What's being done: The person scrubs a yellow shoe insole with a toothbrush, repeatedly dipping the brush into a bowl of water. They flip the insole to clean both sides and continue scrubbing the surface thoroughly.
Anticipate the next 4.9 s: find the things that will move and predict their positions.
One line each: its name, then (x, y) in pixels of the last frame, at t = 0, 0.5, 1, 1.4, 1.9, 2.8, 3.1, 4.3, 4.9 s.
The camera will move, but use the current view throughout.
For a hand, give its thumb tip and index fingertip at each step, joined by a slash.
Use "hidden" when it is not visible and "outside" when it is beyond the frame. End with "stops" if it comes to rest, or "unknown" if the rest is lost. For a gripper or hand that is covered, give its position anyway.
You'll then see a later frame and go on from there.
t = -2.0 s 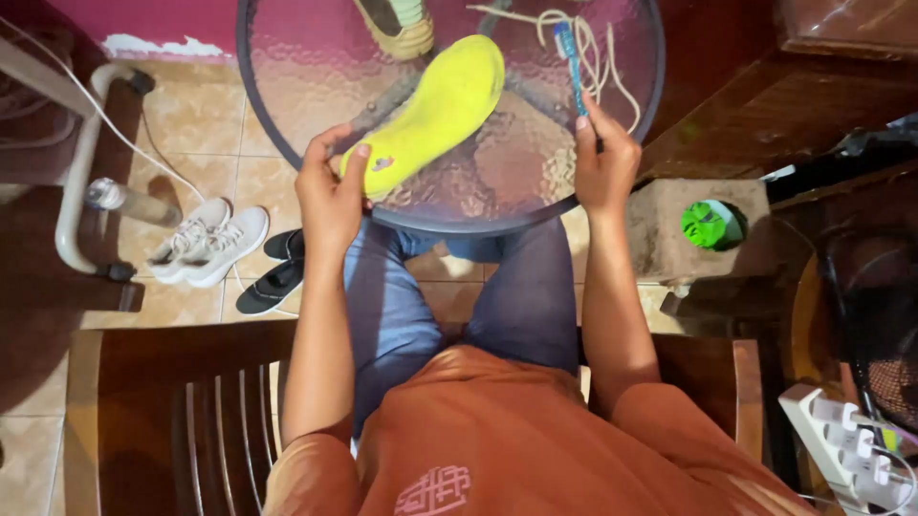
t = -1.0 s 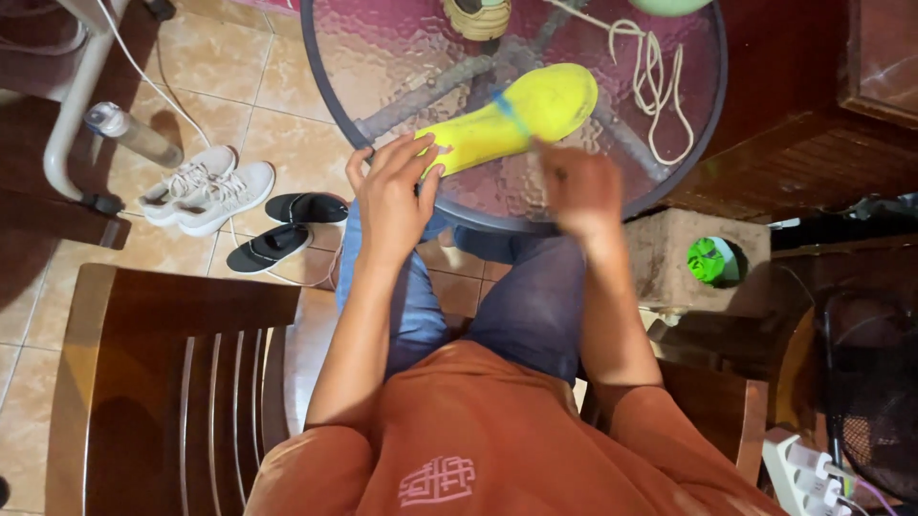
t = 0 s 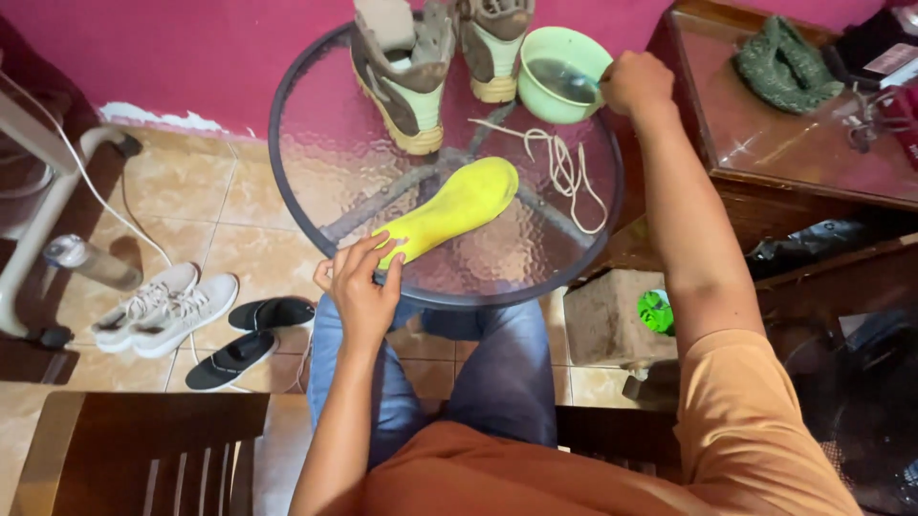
blue toothbrush: (591, 83) (605, 106) (624, 108) (604, 111) (604, 122) (495, 228) (501, 233) (489, 242) (506, 231)
right hand: (611, 84)/(607, 81) (621, 109)/(617, 107) (647, 114)/(642, 111) (621, 121)/(617, 118) (625, 137)/(615, 127) (511, 252)/(504, 239) (518, 257)/(513, 243) (504, 270)/(500, 260) (517, 261)/(515, 264)

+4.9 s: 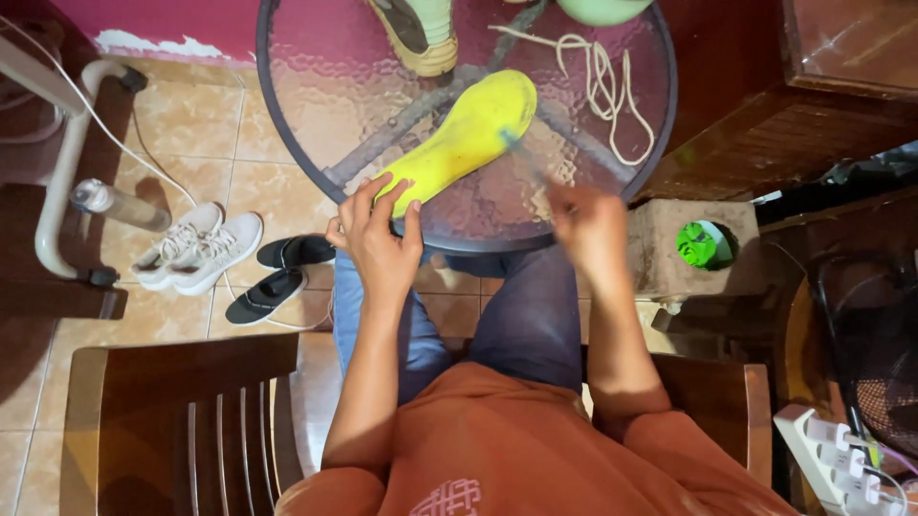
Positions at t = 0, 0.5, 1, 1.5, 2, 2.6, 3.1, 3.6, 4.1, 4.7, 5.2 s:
yellow shoe insole: (456, 145) (459, 144) (457, 145) (457, 144) (456, 145) (449, 143) (452, 144) (448, 158) (447, 156) (445, 161) (441, 171)
blue toothbrush: (534, 165) (501, 174) (512, 161) (536, 157) (500, 168) (514, 180) (479, 185) (556, 159) (510, 201) (551, 167) (536, 173)
left hand: (418, 202)/(407, 189) (420, 202)/(410, 187) (418, 200)/(408, 187) (418, 201)/(408, 188) (417, 200)/(407, 189) (405, 200)/(397, 185) (414, 202)/(400, 183) (398, 211)/(392, 190) (492, 227)/(468, 187) (514, 226)/(485, 168) (504, 198)/(487, 171)
right hand: (545, 200)/(543, 204) (526, 202)/(524, 198) (528, 200)/(527, 196) (551, 188)/(548, 187) (521, 200)/(516, 201) (533, 206)/(524, 193) (505, 212)/(501, 212) (571, 189)/(566, 176) (533, 225)/(523, 216) (564, 194)/(562, 192) (553, 196)/(549, 185)

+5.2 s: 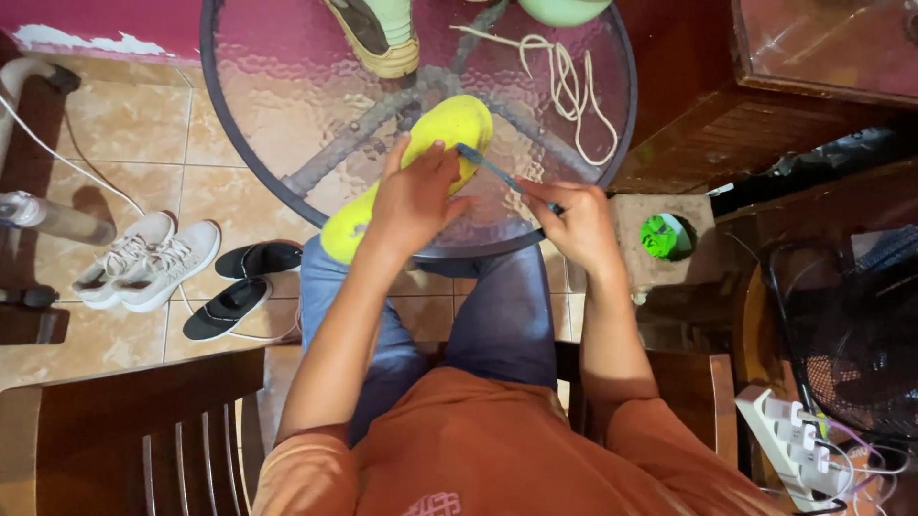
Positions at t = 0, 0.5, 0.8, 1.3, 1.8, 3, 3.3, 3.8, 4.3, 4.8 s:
yellow shoe insole: (407, 175) (396, 154) (396, 153) (397, 153) (397, 152) (430, 179) stops
blue toothbrush: (503, 175) (511, 182) (508, 189) (502, 183) (524, 146) (519, 144) (498, 161) (496, 161) (522, 142) (526, 140)
left hand: (472, 200)/(454, 173) (460, 200)/(465, 171) (466, 201)/(465, 170) (467, 201)/(466, 170) (467, 201)/(467, 170) (511, 223)/(501, 174) stops
right hand: (521, 198)/(517, 187) (531, 212)/(529, 214) (523, 214)/(518, 209) (514, 210)/(510, 202) (541, 182)/(538, 182) (531, 171)/(526, 167) (507, 187)/(499, 180) (510, 182)/(502, 181) (532, 170)/(535, 195) (543, 173)/(532, 156)

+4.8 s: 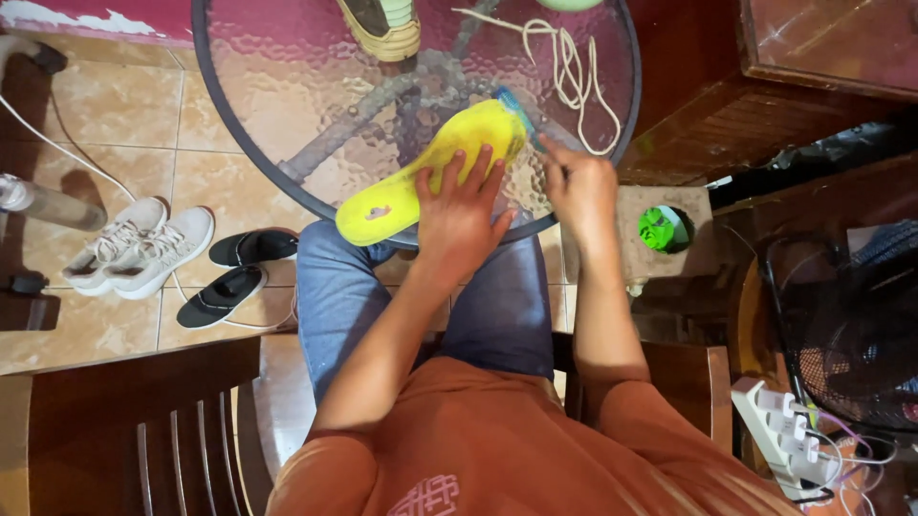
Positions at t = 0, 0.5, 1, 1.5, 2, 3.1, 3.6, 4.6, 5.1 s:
blue toothbrush: (529, 129) (561, 133) (522, 133) (511, 153) (517, 153) (495, 152) (518, 128) (515, 152) (542, 138)
left hand: (512, 214)/(502, 164) (513, 212)/(500, 165) (513, 213)/(500, 165) (512, 215)/(501, 165) (513, 214)/(501, 166) (512, 212)/(500, 167) (514, 212)/(501, 164) (515, 211)/(500, 165) (499, 222)/(480, 169)
right hand: (547, 163)/(536, 146) (576, 169)/(568, 150) (535, 150)/(530, 159) (532, 176)/(525, 176) (529, 178)/(525, 179) (514, 175)/(504, 166) (539, 157)/(529, 139) (534, 179)/(526, 167) (562, 172)/(551, 149)

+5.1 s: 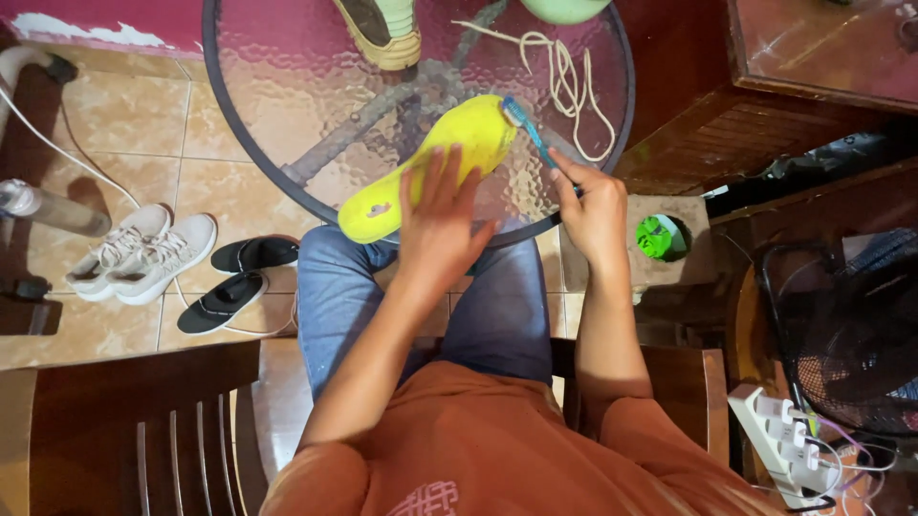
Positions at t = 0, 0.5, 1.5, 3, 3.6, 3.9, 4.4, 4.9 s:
yellow shoe insole: (427, 169) (429, 172) (426, 171) (428, 169) (422, 152) (413, 151) (433, 157) (428, 157)
blue toothbrush: (538, 142) (468, 178) (468, 191) (477, 158) (536, 141) (468, 167) (464, 171) (510, 152)
left hand: (495, 224)/(477, 172) (473, 239)/(448, 196) (471, 239)/(448, 195) (471, 237)/(446, 196) (406, 208)/(375, 171) (397, 205)/(379, 179) (387, 201)/(380, 182) (366, 209)/(356, 184)
right hand: (557, 175)/(547, 153) (489, 203)/(480, 197) (491, 208)/(482, 204) (506, 179)/(493, 170) (555, 179)/(548, 156) (497, 203)/(488, 198) (495, 207)/(483, 191) (529, 188)/(525, 169)

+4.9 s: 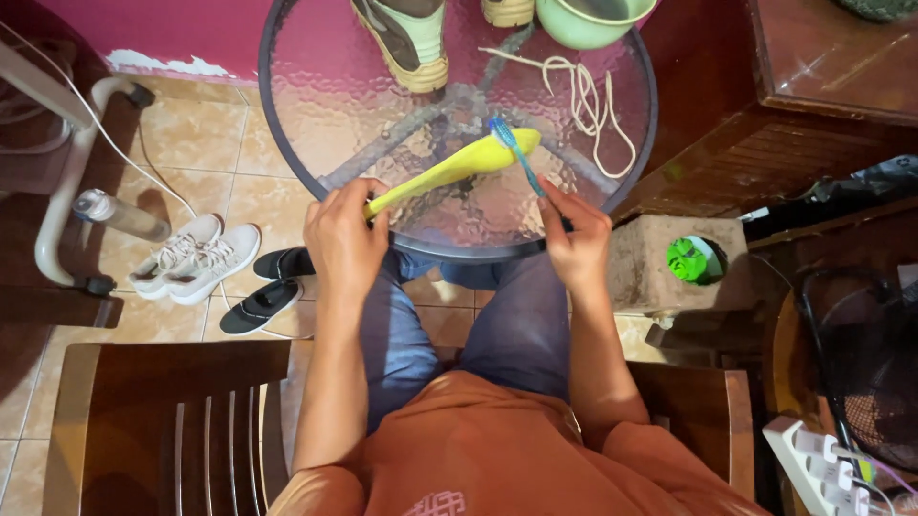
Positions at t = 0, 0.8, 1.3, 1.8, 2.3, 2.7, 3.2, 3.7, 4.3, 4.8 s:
yellow shoe insole: (448, 171) (433, 184) (454, 175) (456, 157) (433, 186) (447, 165) (485, 164) (489, 168) (492, 168) (483, 163)
blue toothbrush: (525, 166) (540, 170) (526, 186) (535, 186) (574, 172) (575, 188) (596, 180) (580, 190) (563, 202) (529, 217)
left hand: (389, 218)/(380, 195) (457, 167)/(473, 162) (460, 169)/(475, 156) (454, 160)/(465, 156) (481, 169)/(484, 147) (488, 166)/(504, 171) (498, 162)/(501, 181) (504, 172)/(518, 168) (509, 165)/(510, 176) (492, 164)/(488, 169)
right hand: (543, 201)/(539, 183) (556, 208)/(555, 189) (544, 224)/(540, 206) (548, 226)/(549, 206) (583, 221)/(586, 200) (586, 235)/(590, 214) (605, 233)/(608, 212) (591, 237)/(595, 217) (571, 243)/(577, 227) (543, 254)/(547, 234)

